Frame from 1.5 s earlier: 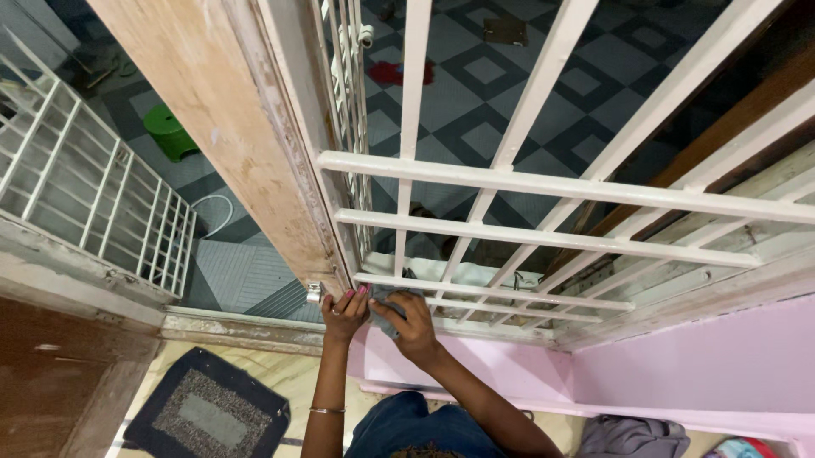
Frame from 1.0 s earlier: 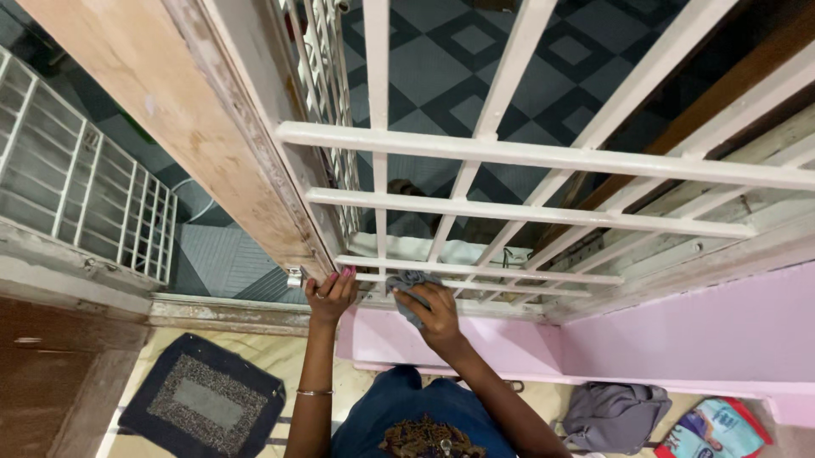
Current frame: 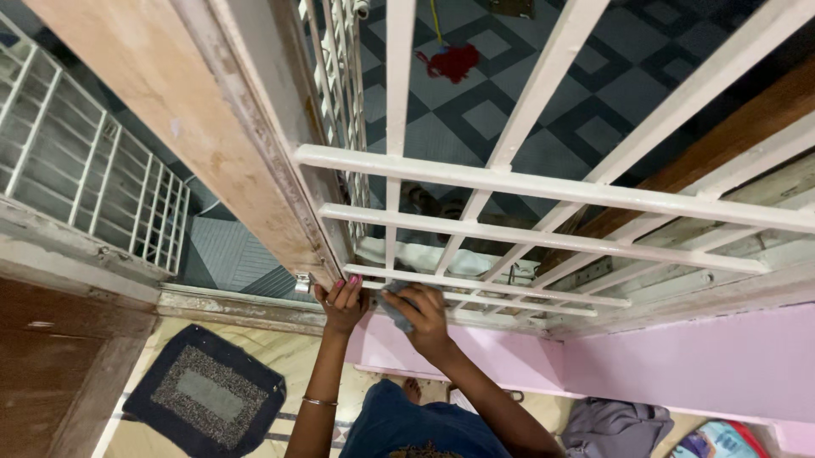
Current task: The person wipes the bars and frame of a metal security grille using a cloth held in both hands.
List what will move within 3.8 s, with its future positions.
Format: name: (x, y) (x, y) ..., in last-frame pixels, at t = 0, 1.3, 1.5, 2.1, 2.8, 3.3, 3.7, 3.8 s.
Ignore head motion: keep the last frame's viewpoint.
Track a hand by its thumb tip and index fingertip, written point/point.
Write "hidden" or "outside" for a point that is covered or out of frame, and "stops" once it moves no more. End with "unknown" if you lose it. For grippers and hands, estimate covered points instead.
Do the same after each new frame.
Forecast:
grey cloth: (395, 305) (480, 306) (485, 310) (501, 309) (468, 304) (588, 311) (563, 310) (602, 319)
left hand: (363, 287)/(362, 282) (378, 284)/(370, 276) (384, 289)/(375, 280) (389, 290)/(385, 282) (387, 287)/(386, 278) (404, 292)/(389, 279) (402, 286)/(390, 279) (402, 286)/(390, 279)
right hand: (396, 311)/(388, 293) (461, 307)/(458, 300) (468, 312)/(467, 303) (486, 312)/(483, 305) (463, 305)/(464, 298) (579, 301)/(586, 295) (559, 310)/(564, 303) (587, 315)/(595, 308)

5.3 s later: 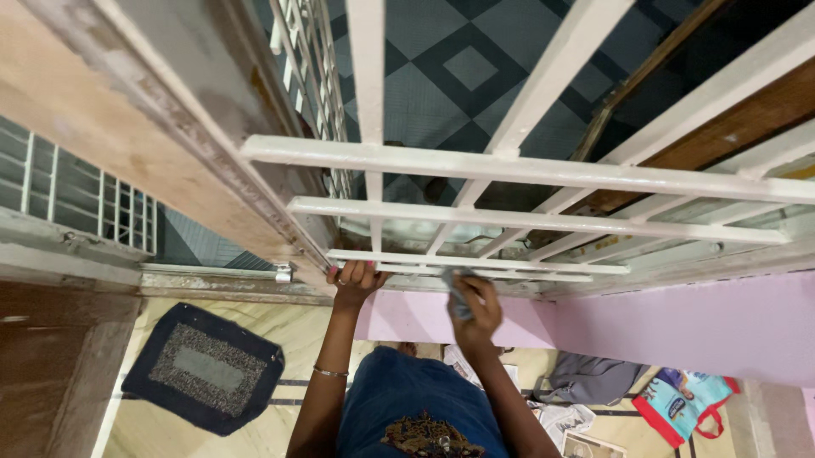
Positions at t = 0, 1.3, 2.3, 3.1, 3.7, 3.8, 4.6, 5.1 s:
grey cloth: (458, 291) (433, 288) (499, 300) (520, 311) (480, 282) (450, 278) (574, 299) (489, 273)
right hand: (452, 289)/(459, 279) (433, 298)/(432, 280) (508, 288)/(516, 279) (526, 315)/(539, 307) (468, 282)/(472, 276) (429, 279)/(429, 272) (556, 287)/(567, 282) (470, 275)/(475, 269)

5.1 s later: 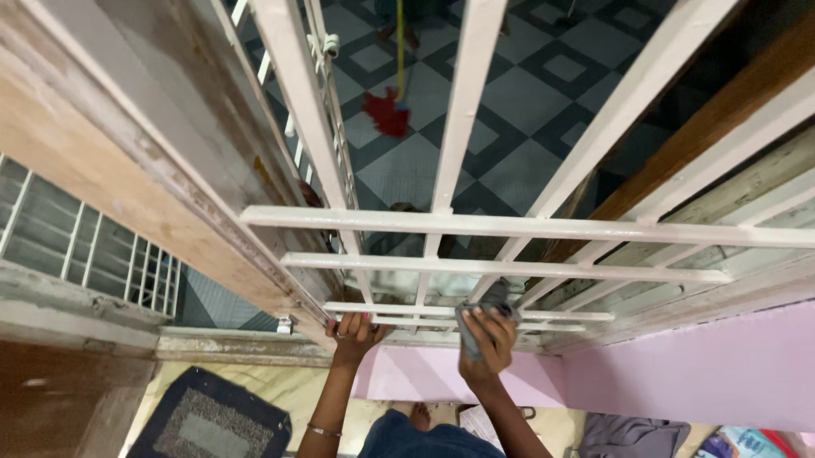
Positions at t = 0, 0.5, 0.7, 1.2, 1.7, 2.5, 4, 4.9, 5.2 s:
grey cloth: (484, 317) (351, 329) (314, 313) (335, 321) (435, 324) (646, 371) (533, 308) (529, 307) (517, 308)
left hand: (388, 321)/(368, 317) (374, 315)/(362, 301) (370, 314)/(364, 295) (376, 316)/(368, 299) (380, 317)/(363, 309) (379, 318)/(365, 318) (372, 331)/(356, 320) stops
right hand: (466, 320)/(470, 314) (350, 343)/(338, 336) (314, 343)/(292, 327) (350, 346)/(330, 327) (427, 334)/(425, 331) (637, 370)/(649, 368) (526, 298)/(554, 267) (537, 286)/(568, 263) (524, 297)/(542, 271)

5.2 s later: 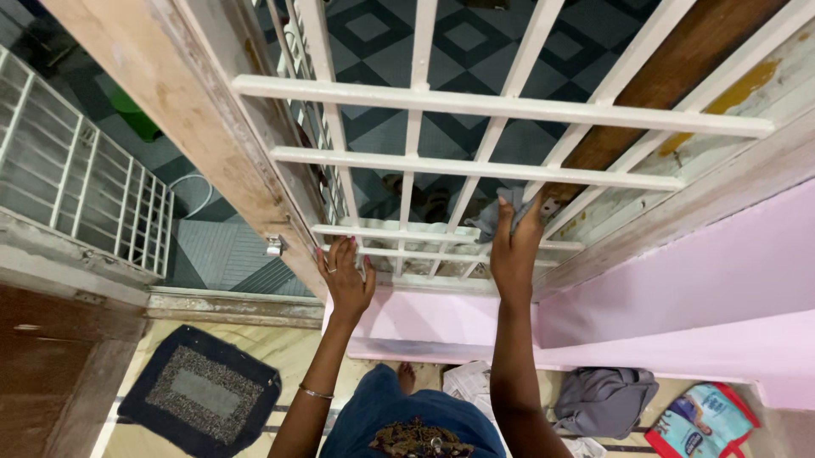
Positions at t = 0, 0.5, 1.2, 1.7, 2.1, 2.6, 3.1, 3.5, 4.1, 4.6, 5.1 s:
grey cloth: (499, 212) (540, 229) (600, 177) (560, 206) (598, 236) (529, 219) (506, 217) (472, 220) (453, 208) (454, 218) (406, 229)
left hand: (367, 260)/(353, 242) (362, 257)/(359, 238) (378, 231)/(371, 231) (376, 220)/(370, 219) (379, 218)/(372, 221) (373, 221)/(353, 208) (375, 225)/(357, 213) (375, 223)/(366, 216) (375, 227)/(364, 217) (372, 233)/(364, 229) (349, 270)/(346, 253)
right hand: (505, 198)/(522, 179) (550, 243)/(554, 233) (567, 192)/(626, 187) (539, 206)/(559, 197) (597, 247)/(608, 236) (500, 213)/(538, 184) (495, 222)/(516, 207) (460, 228)/(499, 206) (438, 196)/(454, 184) (445, 238)/(465, 210) (401, 274)/(414, 225)

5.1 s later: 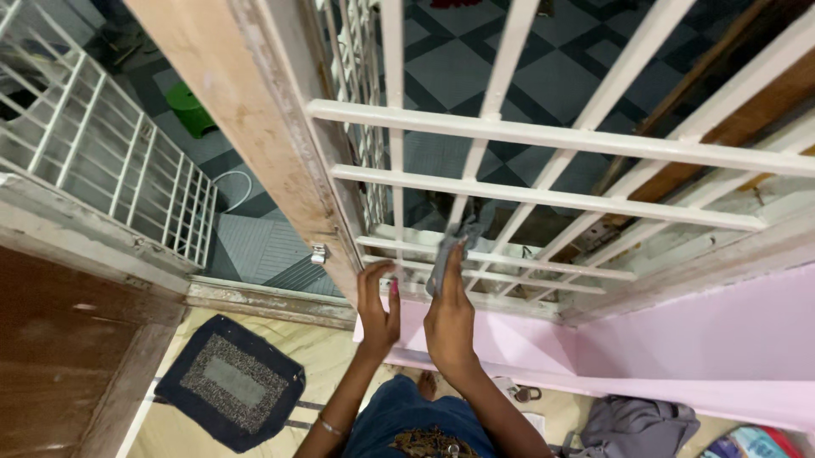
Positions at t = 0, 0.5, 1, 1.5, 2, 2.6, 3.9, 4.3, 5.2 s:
grey cloth: (453, 248) (452, 206) (444, 224) (462, 234) (450, 252) (362, 272) (395, 202) (397, 227) (304, 202)
left hand: (392, 284)/(390, 266) (381, 282)/(376, 263) (402, 269)/(397, 239) (408, 259)/(416, 234) (407, 275)/(407, 233) (360, 276)/(348, 266) (420, 183)/(423, 185) (419, 212)/(419, 213) (354, 197)/(319, 172)
right hand: (445, 292)/(462, 246) (429, 192)/(475, 181) (435, 226)/(464, 215) (455, 257)/(467, 234) (455, 302)/(450, 249) (525, 260)/(554, 239) (488, 223)/(508, 210) stops

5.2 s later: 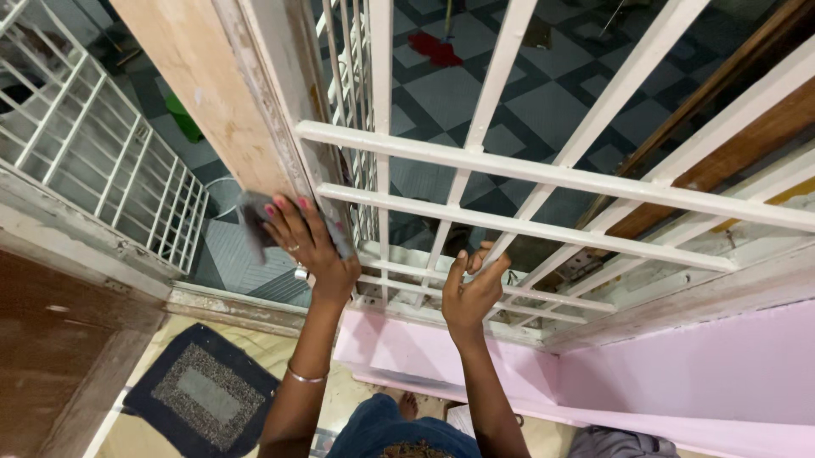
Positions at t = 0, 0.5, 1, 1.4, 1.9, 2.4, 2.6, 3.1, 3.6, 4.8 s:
grey cloth: (283, 224) (324, 256) (337, 282) (370, 276) (356, 268) (395, 279) (370, 278) (427, 292) (428, 289) (404, 273)
left hand: (335, 220)/(300, 194) (345, 256)/(291, 241) (373, 288)/(328, 269) (413, 295)/(380, 264) (387, 283)/(361, 259) (413, 302)/(415, 273) (393, 293)/(392, 269) (455, 312)/(449, 290) (447, 299)/(448, 284) (431, 305)/(417, 281)
right hand: (465, 253)/(484, 246) (463, 257)/(482, 248) (464, 260)/(478, 254) (466, 262)/(478, 256) (464, 261)/(477, 253) (465, 257)/(481, 251) (464, 258)/(481, 250) (462, 260)/(479, 249) (462, 263)/(477, 250) (418, 306)/(416, 289)

